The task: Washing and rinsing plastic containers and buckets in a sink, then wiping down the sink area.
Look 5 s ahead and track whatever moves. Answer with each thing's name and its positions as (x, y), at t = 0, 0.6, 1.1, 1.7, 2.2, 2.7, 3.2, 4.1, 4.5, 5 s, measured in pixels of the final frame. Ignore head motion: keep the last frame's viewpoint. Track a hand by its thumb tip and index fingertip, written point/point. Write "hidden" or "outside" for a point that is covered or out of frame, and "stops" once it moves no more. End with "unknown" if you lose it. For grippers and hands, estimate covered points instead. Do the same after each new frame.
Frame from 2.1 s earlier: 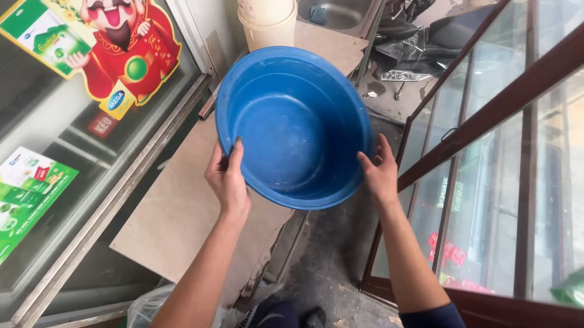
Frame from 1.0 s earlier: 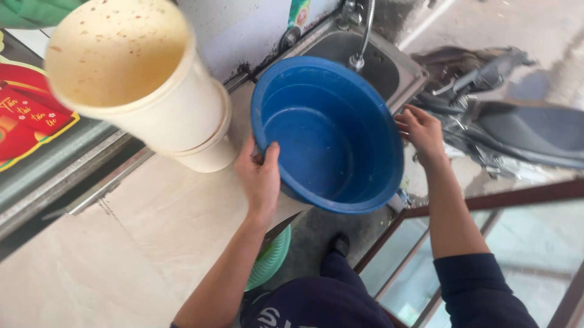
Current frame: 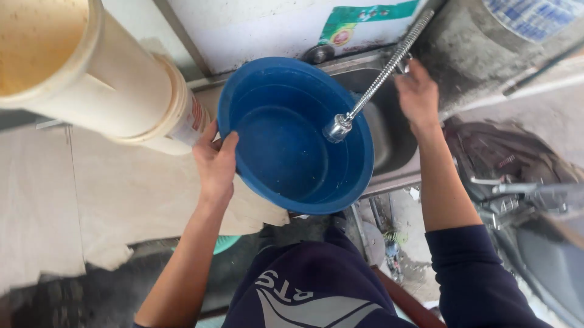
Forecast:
blue plastic basin: (295, 135) (301, 136) (312, 132) (301, 137) (301, 137) (345, 120) (332, 119) (311, 129) (312, 122) (305, 133)
blue cleaning cloth: hidden hidden hidden hidden hidden hidden hidden (364, 100) (285, 181) (329, 186)
flexible chrome faucet: (381, 78) (381, 78) (381, 78) (381, 78) (383, 75) (389, 72) (394, 64) (379, 75) stops
left hand: (233, 130)/(237, 116) (255, 134)/(235, 139) (266, 157)/(248, 152) (267, 192)/(261, 146) (314, 135)/(315, 137) (290, 116)/(276, 112) (263, 107)/(276, 128) (237, 131)/(237, 137) (257, 135)/(264, 139) (247, 119)/(255, 128)
right hand: (397, 76)/(406, 58) (397, 64)/(415, 42) (356, 115)/(337, 121) (318, 116)/(317, 116) (337, 120)/(329, 113) (340, 128)/(332, 123) (362, 113)/(358, 109) (360, 104)/(361, 84) (287, 178)/(274, 168) (338, 186)/(326, 186)

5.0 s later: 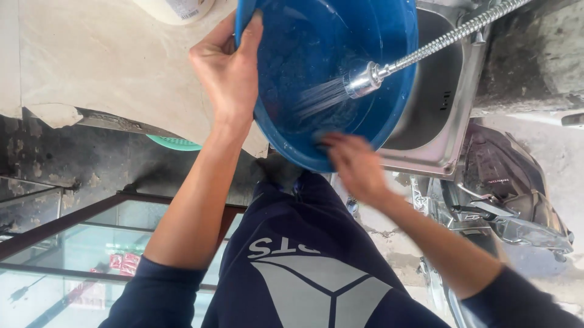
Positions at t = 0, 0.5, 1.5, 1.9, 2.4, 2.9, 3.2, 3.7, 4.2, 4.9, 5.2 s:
blue plastic basin: (327, 75) (321, 65) (299, 64) (289, 65) (298, 70) (295, 55) (301, 54) (295, 60) (311, 65) (308, 76) (309, 74)
blue cleaning cloth: (323, 141) (302, 133) (278, 126) (245, 106) (255, 116) (264, 126) (269, 132) (251, 112) (352, 20) (305, 157) (252, 109)
left hand: (257, 17)/(264, 36) (259, 16)/(253, 32) (225, 24)/outside (232, 108)/(231, 99) (225, 56)/(232, 36) (213, 36)/(208, 8) (222, 25)/outside (230, 102)/(216, 69) (234, 68)/(234, 48) (220, 77)/(220, 54) (221, 85)/(222, 67)
right hand: (334, 150)/(320, 144) (312, 140)/(303, 143) (276, 178)/(279, 138) (253, 159)/(238, 119) (358, 106)/(367, 97) (313, 126)/(311, 127) (272, 136)/(262, 136) (258, 151)/(244, 126) (380, 21)/(355, 22) (315, 163)/(294, 157) (249, 113)/(247, 97)

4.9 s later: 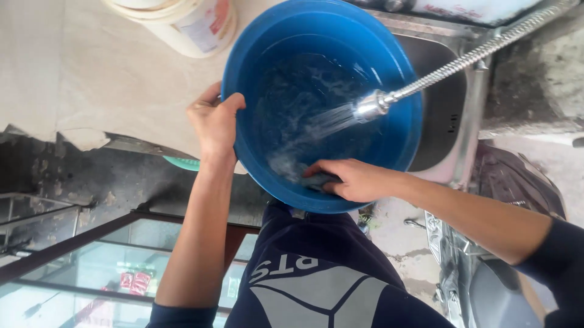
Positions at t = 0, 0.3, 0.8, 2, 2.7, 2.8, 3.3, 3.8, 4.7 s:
blue plastic basin: (322, 106) (324, 104) (324, 99) (314, 96) (316, 99) (313, 100) (315, 100) (311, 102) (308, 103)
blue cleaning cloth: (318, 180) (267, 135) (346, 156) hidden (316, 149) (322, 125) (339, 142) (310, 110) (312, 118)
right hand: (328, 187)/(307, 181) (264, 138)/(262, 124) (348, 148)/(358, 150) (352, 121)/(342, 92) (326, 157)/(300, 136) (319, 132)/(332, 117) (343, 144)/(346, 130) (345, 105)/(345, 95) (330, 115)/(341, 129)

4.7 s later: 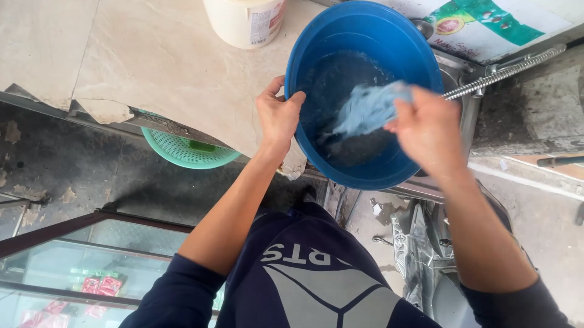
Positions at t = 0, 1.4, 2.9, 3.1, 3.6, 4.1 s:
blue plastic basin: (363, 96) (368, 99) (371, 95) (371, 98) (386, 88) (459, 88)
blue cleaning cloth: (367, 109) hidden (319, 122) (309, 58) (377, 96) (351, 130)
left hand: (300, 96)/(302, 80) (300, 97)/(296, 77) (290, 83)/(296, 90) (303, 85)/(301, 89) (333, 90)/(324, 65) (445, 71)/(474, 50)
right hand: (387, 107)/(392, 121) (423, 112)/(420, 112) (318, 140)/(318, 126) (313, 72)/(309, 56) (356, 125)/(355, 126) (350, 142)/(348, 122)

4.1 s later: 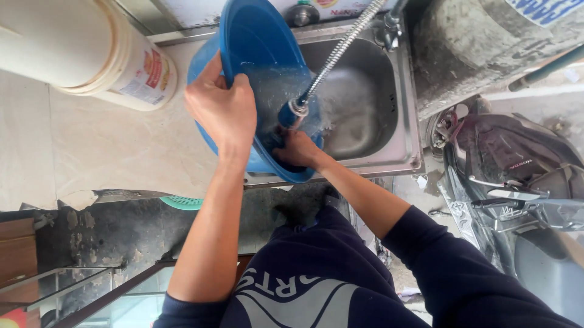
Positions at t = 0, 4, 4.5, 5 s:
blue plastic basin: (260, 91) (121, 83) outside outside
blue cleaning cloth: (276, 138) hidden hidden (338, 126)
left hand: (231, 85)/(248, 53) (76, 210)/(12, 200) outside outside

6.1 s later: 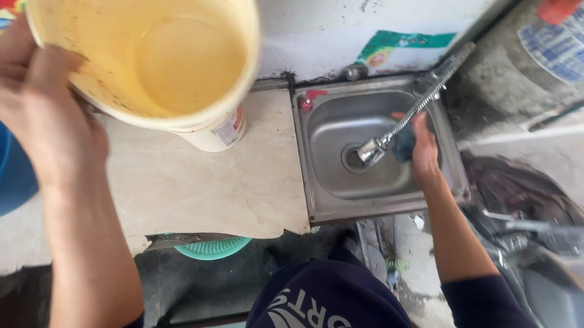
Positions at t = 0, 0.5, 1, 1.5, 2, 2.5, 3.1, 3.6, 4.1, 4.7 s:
open cream plastic bucket: (151, 59) (381, 118) (366, 140) (368, 141) (371, 158) (373, 162) (375, 152) (369, 144) (352, 151) (369, 140)
blue cleaning cloth: (403, 141) (424, 142) (391, 125) (428, 103) (382, 111) (351, 130) (382, 113) (378, 112) (366, 111) (406, 142)
flexible chrome faucet: (420, 105) (438, 95) (427, 86) (432, 94) stops
left hand: (80, 58)/(78, 39) (352, 132)/(343, 111) (347, 154)/(334, 142) (346, 141)/(335, 133) (347, 146)/(348, 137) (347, 145)/(348, 142) (346, 140)/(341, 124) (339, 138)/(332, 125) (340, 128)/(344, 118) (346, 150)/(340, 141)
right hand: (426, 113)/(393, 116) (411, 142)/(412, 140) (380, 138)/(378, 113) (424, 103)/(432, 86) (375, 107)/(384, 96) (355, 137)/(342, 133) (382, 128)/(360, 98) (372, 117)/(369, 88) (372, 118)/(356, 87) (398, 146)/(412, 125)

